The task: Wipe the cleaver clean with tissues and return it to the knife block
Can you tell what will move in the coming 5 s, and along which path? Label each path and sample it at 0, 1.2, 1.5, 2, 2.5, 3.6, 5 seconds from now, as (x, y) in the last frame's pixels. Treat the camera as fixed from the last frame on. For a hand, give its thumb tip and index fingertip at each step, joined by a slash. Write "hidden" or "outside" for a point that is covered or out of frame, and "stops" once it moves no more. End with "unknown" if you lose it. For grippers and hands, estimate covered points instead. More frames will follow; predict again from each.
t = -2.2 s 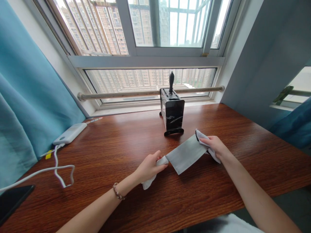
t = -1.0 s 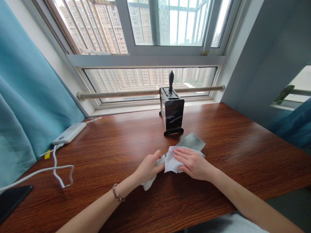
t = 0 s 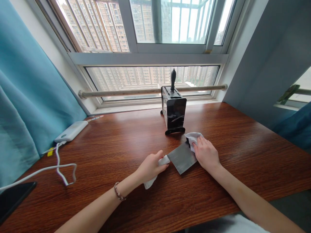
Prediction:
steel cleaver: (182, 159) (193, 144) (191, 147) (180, 164) (182, 161) (186, 163) (183, 172)
white cloth with black patch: (193, 139) (175, 159) (173, 168) (181, 149) (189, 142) (199, 141) (179, 159)
right hand: (194, 144)/(197, 137) (181, 166)/(174, 154) (180, 174)/(171, 163) (187, 153)/(181, 146) (192, 146)/(191, 139) (203, 143)/(202, 143) (185, 163)/(179, 157)

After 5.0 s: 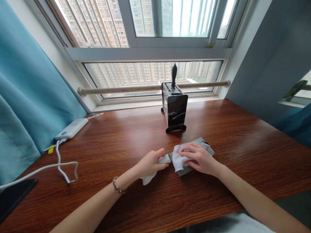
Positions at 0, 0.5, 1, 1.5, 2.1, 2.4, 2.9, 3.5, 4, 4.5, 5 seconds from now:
steel cleaver: (184, 171) (184, 171) (182, 164) (183, 162) (188, 148) (182, 156) (181, 159) (183, 158) (187, 144) (193, 141) (181, 165)
white cloth with black patch: (180, 158) (181, 158) (184, 149) (187, 147) (179, 170) (187, 166) (191, 153) (195, 142) (182, 165) (178, 158) (184, 150)
right hand: (186, 162)/(179, 155) (186, 161)/(180, 156) (190, 152)/(186, 152) (191, 149)/(189, 151) (187, 172)/(184, 175) (191, 168)/(199, 170) (193, 149)/(200, 156) (200, 139)/(201, 146) (189, 161)/(184, 160) (184, 163)/(179, 150) (186, 155)/(184, 145)

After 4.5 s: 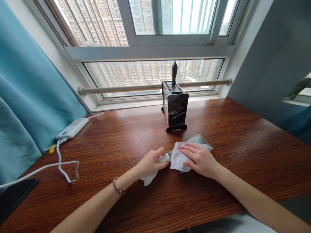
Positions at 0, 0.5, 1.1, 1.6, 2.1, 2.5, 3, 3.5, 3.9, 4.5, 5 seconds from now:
steel cleaver: (194, 140) (181, 165) (180, 165) (184, 159) (186, 160) stops
white cloth with black patch: (179, 158) (184, 150) (184, 152) (194, 141) (198, 139) (200, 139) (199, 138) (202, 138) (205, 142) stops
right hand: (184, 163)/(180, 150) (187, 155)/(185, 145) (189, 154)/(184, 150) (198, 142)/(197, 136) (201, 141)/(202, 139) (204, 140)/(204, 141) (202, 139)/(205, 141) (204, 137)/(204, 141) (202, 141)/(203, 142) (201, 141)/(203, 143) (202, 139)/(204, 143)

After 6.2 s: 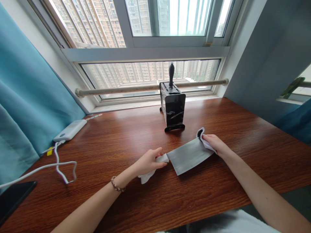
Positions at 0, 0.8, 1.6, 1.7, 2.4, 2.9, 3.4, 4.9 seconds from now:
steel cleaver: (185, 157) (185, 157) (185, 157) (185, 157) (185, 155) (183, 149) (181, 145) (181, 143)
left hand: (166, 164)/(161, 160) (167, 164)/(160, 160) (166, 163)/(161, 160) (166, 164)/(161, 160) (167, 162)/(160, 160) (167, 158)/(160, 158) (165, 156)/(159, 156) (165, 156)/(159, 156)

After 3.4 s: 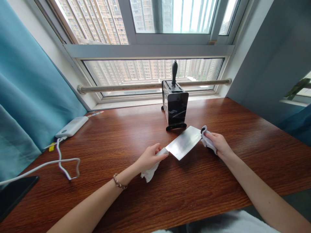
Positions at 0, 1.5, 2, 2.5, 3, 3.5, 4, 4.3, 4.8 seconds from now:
white cloth with black patch: (207, 139) (206, 141) (206, 136) (184, 163) (197, 142) (207, 137) (206, 141) stops
white paper tissue: (150, 172) (150, 172) (150, 172) (150, 173) (150, 173) (150, 176) (149, 178) stops
right hand: (203, 134)/(203, 136) (207, 134)/(206, 136) (205, 138)/(203, 132) (187, 164)/(179, 156) (198, 139)/(195, 138) (208, 131)/(205, 133) (205, 137)/(203, 134) stops

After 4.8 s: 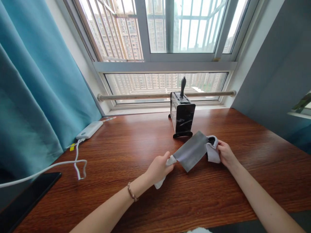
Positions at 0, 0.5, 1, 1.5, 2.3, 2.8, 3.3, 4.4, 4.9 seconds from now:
steel cleaver: (190, 152) (185, 147) (183, 152) (187, 148) (190, 150) (190, 150) (190, 148) (155, 99) (170, 69)
white cloth with black patch: (212, 149) (205, 151) (207, 156) (209, 153) (211, 153) (210, 153) (210, 153) (198, 149) (198, 150)
white paper tissue: (160, 182) (162, 149) (158, 151) (150, 143) (155, 150) (155, 150) (157, 145) (91, 78) (134, 48)
left hand: (172, 164)/(170, 162) (158, 152)/(161, 150) (156, 147)/(161, 144) (158, 143)/(142, 129) (166, 160)/(164, 150) (165, 161)/(162, 152) (166, 154)/(165, 144) (123, 86)/(112, 84) (160, 59)/(150, 56)
right hand: (211, 146)/(210, 141) (211, 141)/(205, 143) (204, 151)/(200, 146) (207, 149)/(205, 145) (208, 149)/(207, 145) (208, 149)/(207, 145) (207, 148)/(206, 145) (197, 143)/(196, 143) (196, 144)/(196, 142)

